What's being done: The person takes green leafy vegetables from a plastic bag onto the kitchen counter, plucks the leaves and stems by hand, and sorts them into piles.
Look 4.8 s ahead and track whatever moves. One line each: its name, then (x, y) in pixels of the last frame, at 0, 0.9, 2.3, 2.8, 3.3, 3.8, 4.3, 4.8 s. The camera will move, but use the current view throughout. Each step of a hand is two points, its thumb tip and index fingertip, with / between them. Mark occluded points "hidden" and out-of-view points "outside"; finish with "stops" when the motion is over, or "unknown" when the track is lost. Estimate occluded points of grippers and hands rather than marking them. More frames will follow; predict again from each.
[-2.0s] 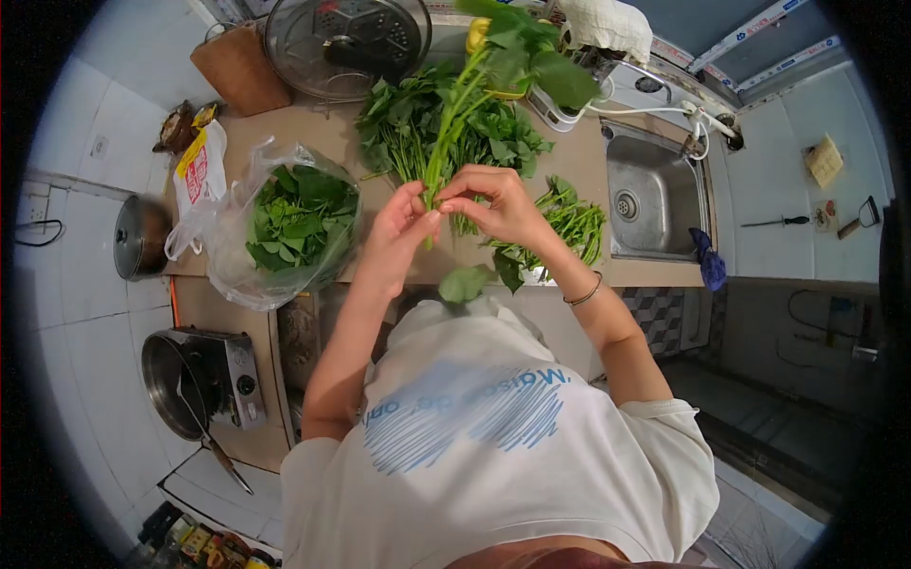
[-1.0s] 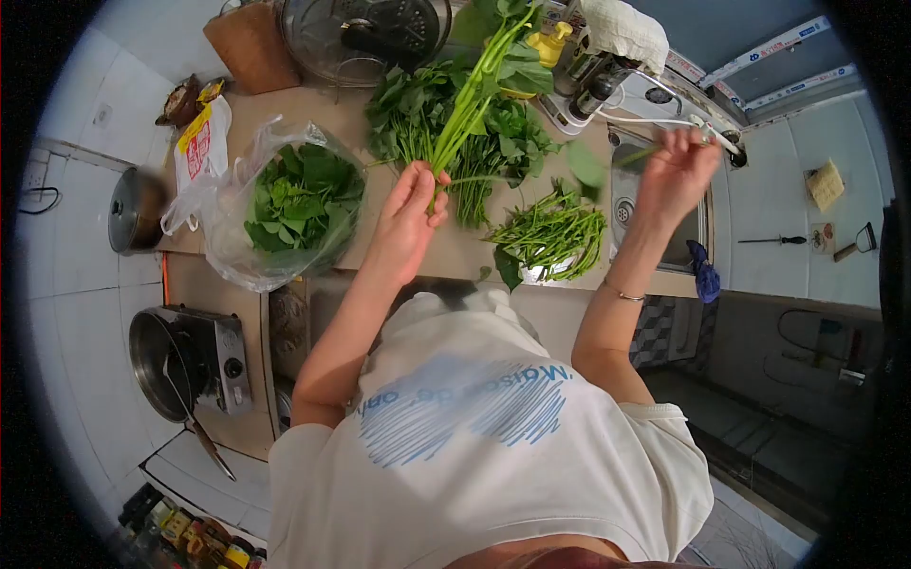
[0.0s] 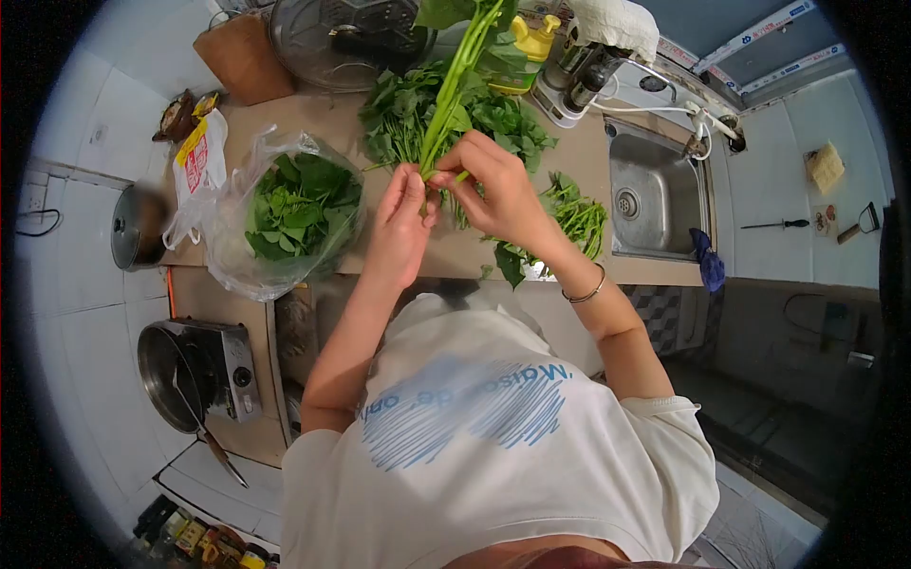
leafy green stalk: (444, 111) (424, 110) (450, 110) (450, 120) (452, 117) (485, 126) (500, 137) (492, 137)
handful of green leaves: (578, 148) (600, 136) hidden (582, 110) (506, 209) (532, 138) (621, 168) (624, 149)
left hand: (415, 174)/(430, 170) (403, 172)/(411, 183) (414, 183)/(432, 179) (420, 187)/(430, 201) (420, 188)/(426, 200) (417, 193)/(421, 210) (432, 201)/(423, 200) (437, 202)/(422, 200)
right hand: (448, 184)/(450, 171) (715, 128)/(701, 125) (446, 184)/(448, 181) (488, 143)/(479, 124) (468, 154)/(469, 142) (623, 103)/(609, 96) (558, 118)/(561, 101) (512, 147)/(518, 139)

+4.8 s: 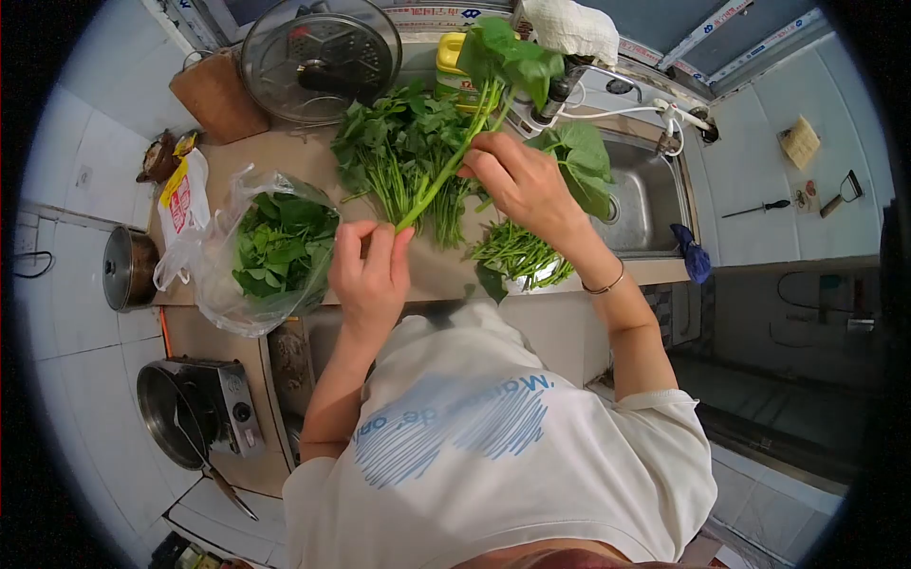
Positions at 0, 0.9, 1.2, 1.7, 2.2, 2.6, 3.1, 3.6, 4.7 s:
leafy green stalk: (453, 164) (415, 143) (435, 149) (447, 153) (469, 160) (476, 166) (477, 191) (465, 187) hidden
handful of green leaves: (584, 159) (547, 142) (587, 167) (557, 166) (470, 224) (592, 154) (645, 131) (597, 191) (620, 197)
left hand: (407, 231)/(392, 231) (368, 224)/(377, 235) (382, 224)/(394, 235) (390, 231)/(396, 246) (394, 229)/(388, 241) (395, 241)/(385, 246) (394, 240)/(385, 243) (415, 242)/(408, 247) (504, 244)/(509, 227)
right hand: (474, 171)/(478, 162) (643, 115)/(625, 112) (525, 127)/(530, 114) (472, 142)/(479, 134) (512, 127)/(505, 129) (663, 136)/(651, 132) (558, 149)/(518, 127) (514, 157)/(520, 152) (655, 160)/(652, 143)

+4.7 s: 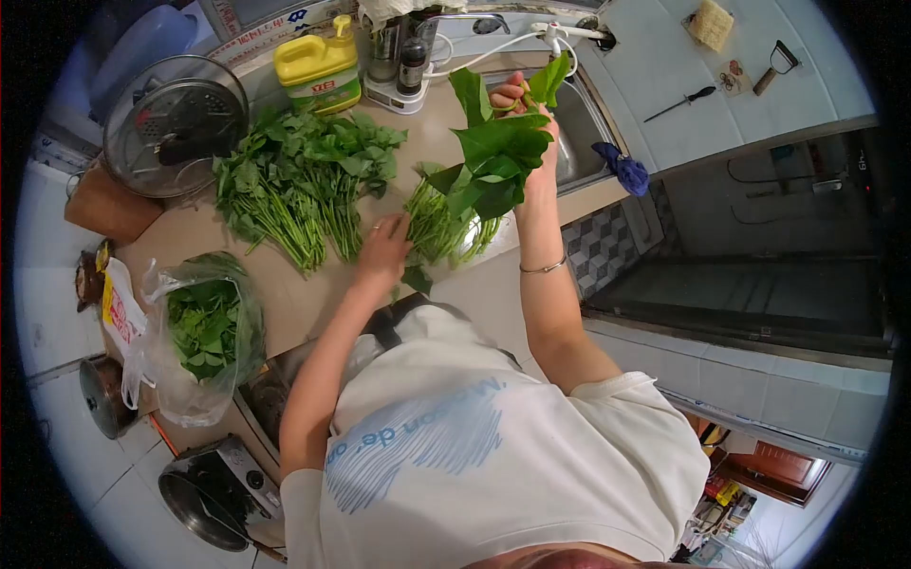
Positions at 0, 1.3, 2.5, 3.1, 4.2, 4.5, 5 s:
handful of green leaves: (498, 149) (215, 348) hidden hidden hidden hidden hidden
clear plastic bag of leaves: (199, 336) (181, 351) (189, 333) (196, 334) stops
left hand: (405, 238)/(404, 218) (207, 422)/(163, 413) (237, 311)/(219, 277) (187, 311)/(176, 297) (324, 242)/(308, 228) (311, 236)/(305, 230) (307, 234)/(309, 223)
right hand: (527, 93)/(518, 75) (184, 311)/(183, 315) (135, 275)/(137, 262) (309, 177)/(320, 174) (391, 240)/(389, 235) (337, 227)/(341, 235) (338, 227)/(336, 218)

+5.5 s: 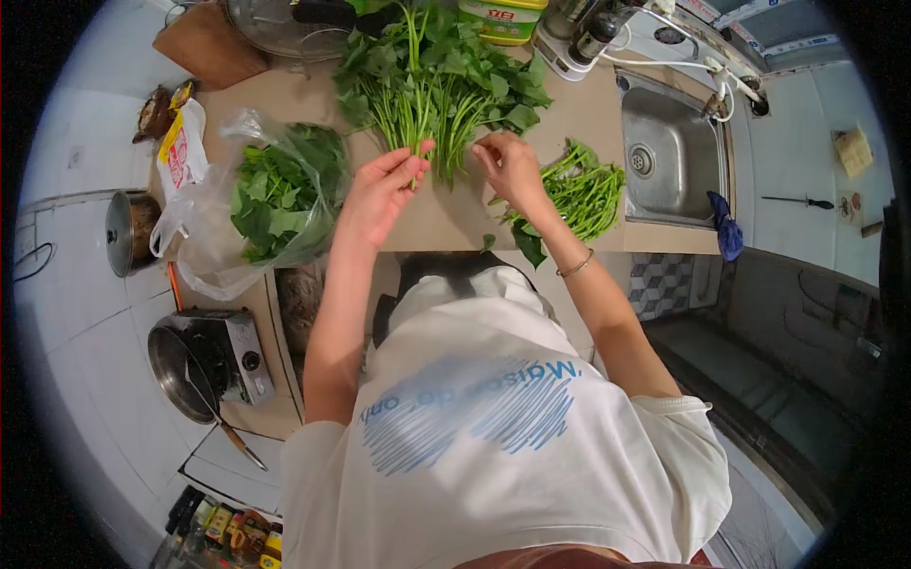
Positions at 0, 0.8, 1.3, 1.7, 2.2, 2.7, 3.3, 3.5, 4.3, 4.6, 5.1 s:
leafy green stalk: (416, 100) (428, 94) (426, 94) (438, 105) (441, 107) (455, 102) (456, 86) (461, 96) (461, 131) (450, 121) (439, 136)
handful of green leaves: hidden hidden (472, 171) (525, 132) (501, 162) (480, 189) (611, 137) (555, 116) (511, 172) (506, 213) (499, 217)
left hand: (414, 161)/(423, 147) (414, 181)/(421, 167) (413, 178)/(409, 166) (417, 190)/(415, 182) (413, 199)/(412, 190) (419, 202)/(419, 191) (428, 205)/(420, 190) (430, 208)/(423, 194) (444, 199)/(455, 186) (429, 195)/(446, 187) (425, 207)/(440, 201)
right hand: (477, 153)/(481, 144) (452, 162)/(447, 151) (478, 113)/(474, 115) (576, 68)/(574, 58) (480, 120)/(479, 111) (467, 134)/(465, 132) (691, 98)/(680, 95) (609, 83)/(600, 83) (493, 108)/(476, 127) (504, 140)/(481, 148) (473, 146)/(466, 138)

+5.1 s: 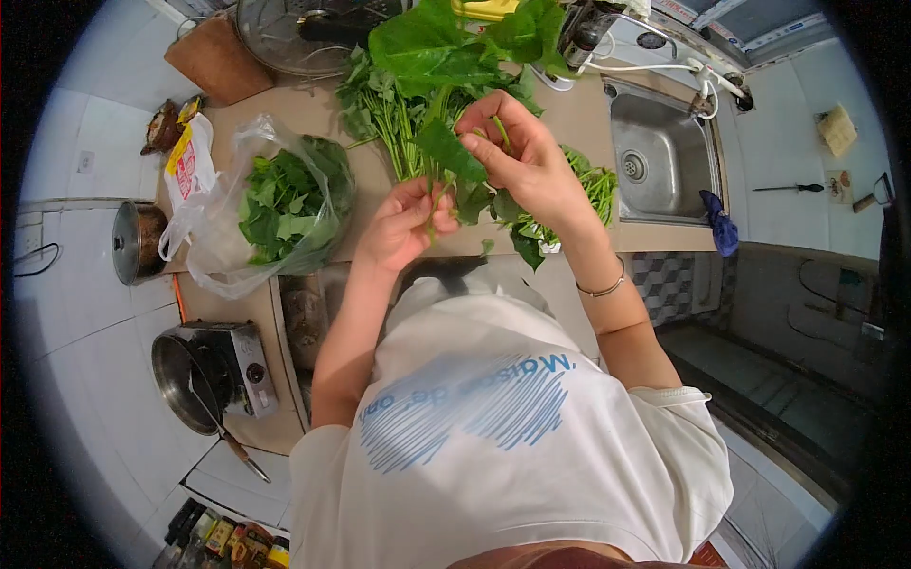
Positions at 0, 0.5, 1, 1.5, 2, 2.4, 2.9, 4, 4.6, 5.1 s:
leafy green stalk: (436, 131) (446, 109) (432, 119) (428, 125) (430, 115) (425, 109) (458, 123) (489, 129) (494, 155) (479, 150)
handful of green leaves: (491, 199) (494, 182) (500, 131) (487, 117) (497, 135) (489, 170) (557, 101) (581, 123) (623, 91) (520, 186)
left hand: (424, 197)/(438, 192) (439, 182)/(448, 176) (429, 176)/(441, 169) (430, 170)/(442, 162) (429, 168)/(438, 158) (422, 166)/(436, 159) (432, 180)/(454, 179) (423, 184)/(426, 173) (427, 188)/(437, 174) (444, 183)/(448, 180)
right hand: (465, 136)/(459, 130) (467, 132)/(478, 124) (526, 93)/(513, 98) (467, 171)/(455, 156) (453, 191)/(447, 183) (518, 114)/(511, 121) (487, 102)/(482, 94) (651, 93)/(636, 89) (567, 137)/(530, 108) (513, 136)/(512, 133)

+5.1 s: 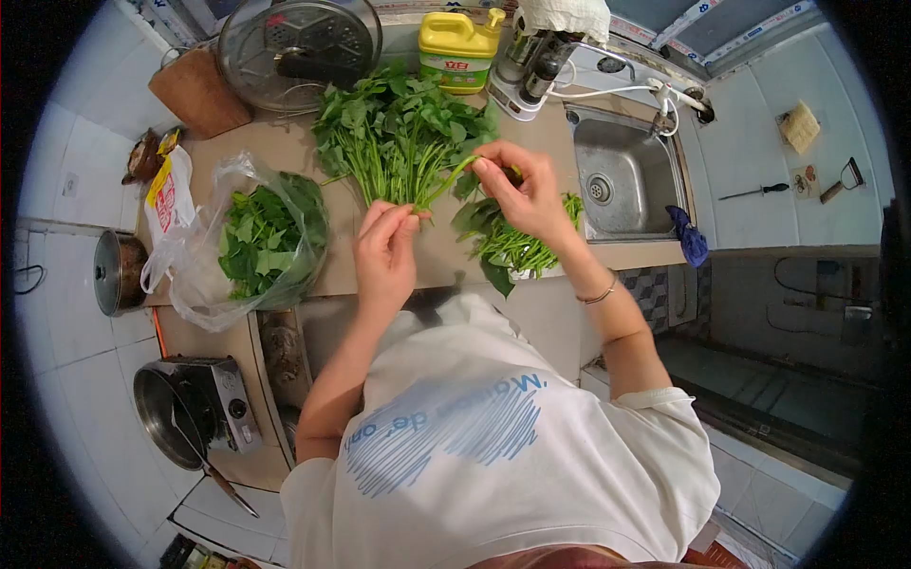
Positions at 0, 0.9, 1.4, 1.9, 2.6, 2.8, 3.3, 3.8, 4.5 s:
leafy green stalk: hidden hidden hidden hidden hidden hidden hidden (426, 163) (451, 159)
handful of green leaves: (484, 216) (580, 156) (306, 205) (245, 278) (260, 263) hidden hidden hidden hidden
clear plastic bag of leaves: (252, 245) (252, 245) (233, 250) (234, 258) (252, 246) (253, 239) (255, 250) stops
left hand: (414, 217)/(418, 215) (488, 249)/(489, 229) (216, 294)/(195, 293) (222, 329)/(180, 308) (222, 307)/(187, 286) (208, 303)/(186, 287) (418, 215)/(407, 207) (415, 178)/(416, 188) (443, 204)/(447, 200)
right hand: (476, 170)/(475, 167) (598, 143)/(599, 138) (317, 123)/(295, 130) (227, 252)/(227, 259) (245, 266)/(239, 252) (227, 290)/(224, 276) (456, 199)/(457, 198) (434, 207)/(431, 202) (445, 211)/(443, 207)

